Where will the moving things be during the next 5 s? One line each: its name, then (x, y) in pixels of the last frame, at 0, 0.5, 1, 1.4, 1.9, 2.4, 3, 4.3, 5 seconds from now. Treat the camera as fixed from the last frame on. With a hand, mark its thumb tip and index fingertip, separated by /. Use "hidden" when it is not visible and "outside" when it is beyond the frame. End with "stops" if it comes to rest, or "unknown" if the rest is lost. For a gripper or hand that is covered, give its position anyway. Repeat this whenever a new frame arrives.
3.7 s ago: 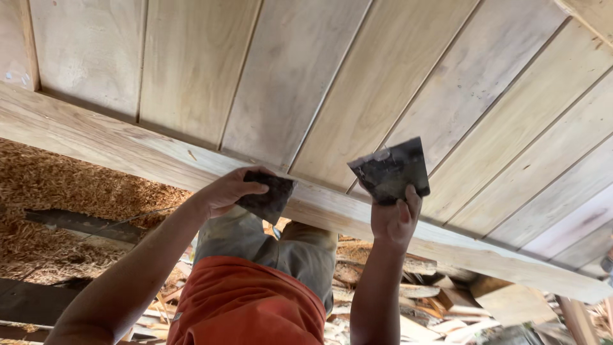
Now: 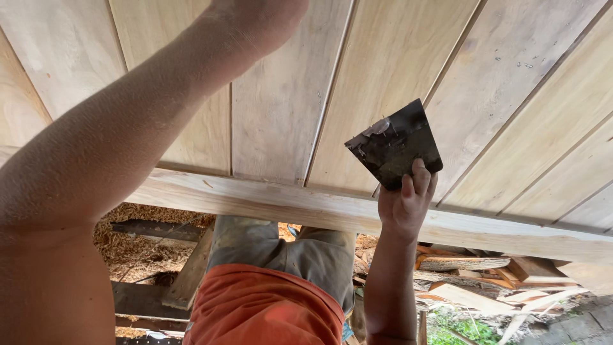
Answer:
small dark metal scraper: hidden hidden hidden (254, 161) (285, 216) (282, 216) (314, 226) (335, 230) (388, 189)
wide dark metal scraper with putty: (397, 146) (401, 154) (409, 152) (398, 147) (392, 114) (445, 147) (445, 169) (448, 204) (410, 246)
right hand: (402, 177)/(413, 170) (408, 182)/(416, 178) (417, 182)/(424, 173) (414, 177)/(424, 167) (406, 147)/(417, 119) (445, 185)/(465, 167) (448, 203)/(463, 191) (442, 234)/(456, 225) (407, 266)/(414, 257)

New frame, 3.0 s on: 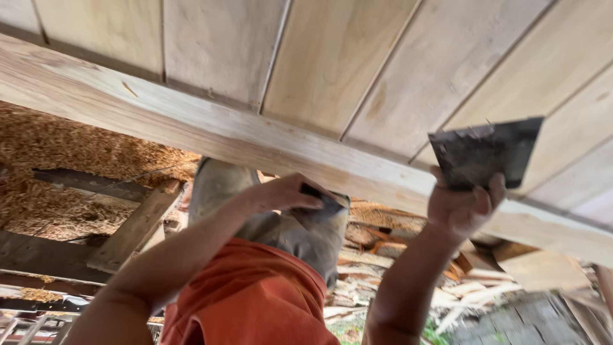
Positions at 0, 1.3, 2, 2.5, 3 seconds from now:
small dark metal scraper: (318, 204) (341, 212) (406, 171) (452, 143) (434, 134)
wide dark metal scraper with putty: (484, 155) (460, 195) (402, 235) (388, 239) (384, 240)
left hand: (321, 208)/(334, 198) (336, 221)/(350, 218) (424, 140)/(428, 147) (445, 132)/(450, 139) (423, 135)/(419, 127)
right hand: (479, 193)/(502, 181) (450, 226)/(467, 218) (397, 255)/(404, 247) (383, 255)/(393, 244) (382, 257)/(389, 246)

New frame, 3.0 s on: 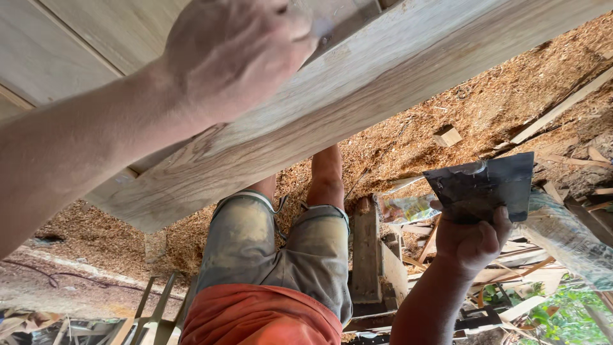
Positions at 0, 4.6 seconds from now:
wide dark metal scraper with putty: (482, 189) (438, 192)
right hand: (491, 218)/(497, 192) (409, 212)/(436, 224)

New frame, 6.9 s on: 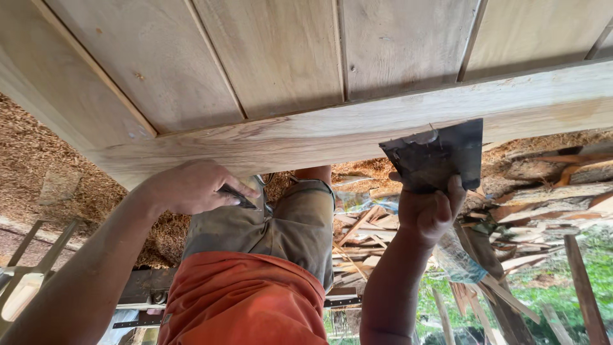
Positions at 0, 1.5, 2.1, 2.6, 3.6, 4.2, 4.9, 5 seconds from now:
small dark metal scraper: (238, 196) (247, 176) (358, 182) (428, 155) (470, 156) (339, 138) (284, 89) (284, 87)
wide dark metal scraper with putty: (437, 157) (441, 159) (495, 199) (544, 208) outside (442, 2) outside outside
left hand: (239, 206)/(260, 199) (258, 188)/(271, 172) (359, 184)/(371, 177) (431, 164)/(444, 161) (470, 155)/(478, 131) (353, 137)/(347, 114) (318, 104)/(313, 75) (320, 107)/(316, 75)
right hand: (439, 194)/(457, 168) (447, 182)/(454, 180) (498, 217)/(507, 197) (547, 236)/(558, 214) outside (487, 36)/(496, 19) (442, 12)/(439, 10) (444, 8)/(445, 8)

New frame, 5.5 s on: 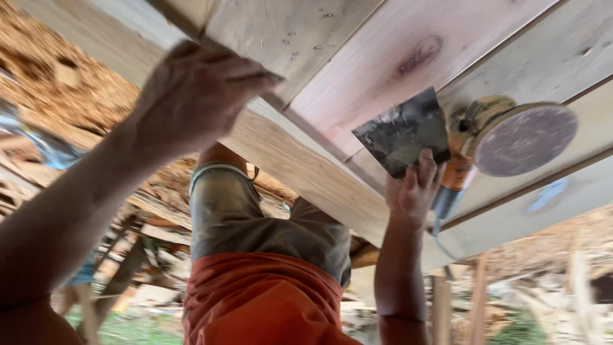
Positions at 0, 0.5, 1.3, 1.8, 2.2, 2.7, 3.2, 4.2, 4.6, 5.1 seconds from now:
small dark metal scraper: (251, 77) (358, 141) (443, 118) (456, 136) (455, 139) (455, 142) (458, 132) (456, 126) (455, 126) (353, 122)
wide dark metal scraper with putty: (406, 133) (397, 224) (354, 207) (346, 206) (347, 210) (351, 211) (353, 211) (354, 214) (360, 212) (387, 202)
left hand: (253, 89)/(279, 83) (356, 136)/(371, 135) (435, 119)/(435, 120) (451, 128)/(453, 125) unknown
right hand: (395, 154)/(410, 166) (380, 229)/(396, 246) (337, 210)/(352, 229) (329, 206)/(344, 227) (330, 209)/(346, 231) (333, 210)/(350, 233) (336, 209)/(352, 232) (334, 205)/(353, 234) (337, 208)/(359, 233) (357, 209)/(389, 227)

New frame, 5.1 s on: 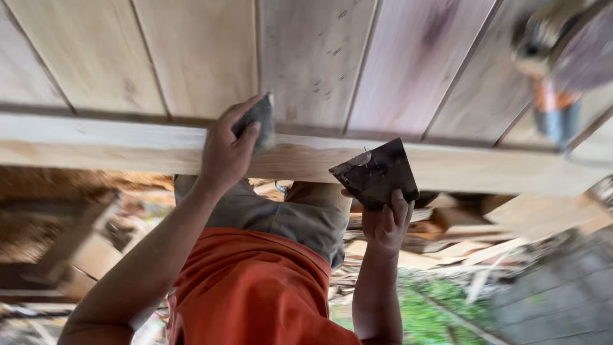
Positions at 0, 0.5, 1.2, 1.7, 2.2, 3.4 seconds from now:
small dark metal scraper: (257, 123) (159, 84) (143, 93) (137, 108) (176, 106) (158, 98)
wide dark metal scraper with putty: (378, 175) (356, 130) (318, 103) (322, 93) (329, 88) (318, 91)
left hand: (255, 121)/(258, 93) (156, 84)/(147, 61) (158, 98)/(143, 80) (136, 109)/(132, 93) (166, 104)/(171, 88) (144, 92)/(137, 82)
right hand: (353, 196)/(384, 205) (335, 167)/(368, 161) (343, 118)/(350, 118) (355, 107)/(336, 87) (347, 113)/(361, 93) (327, 117)/(344, 112)

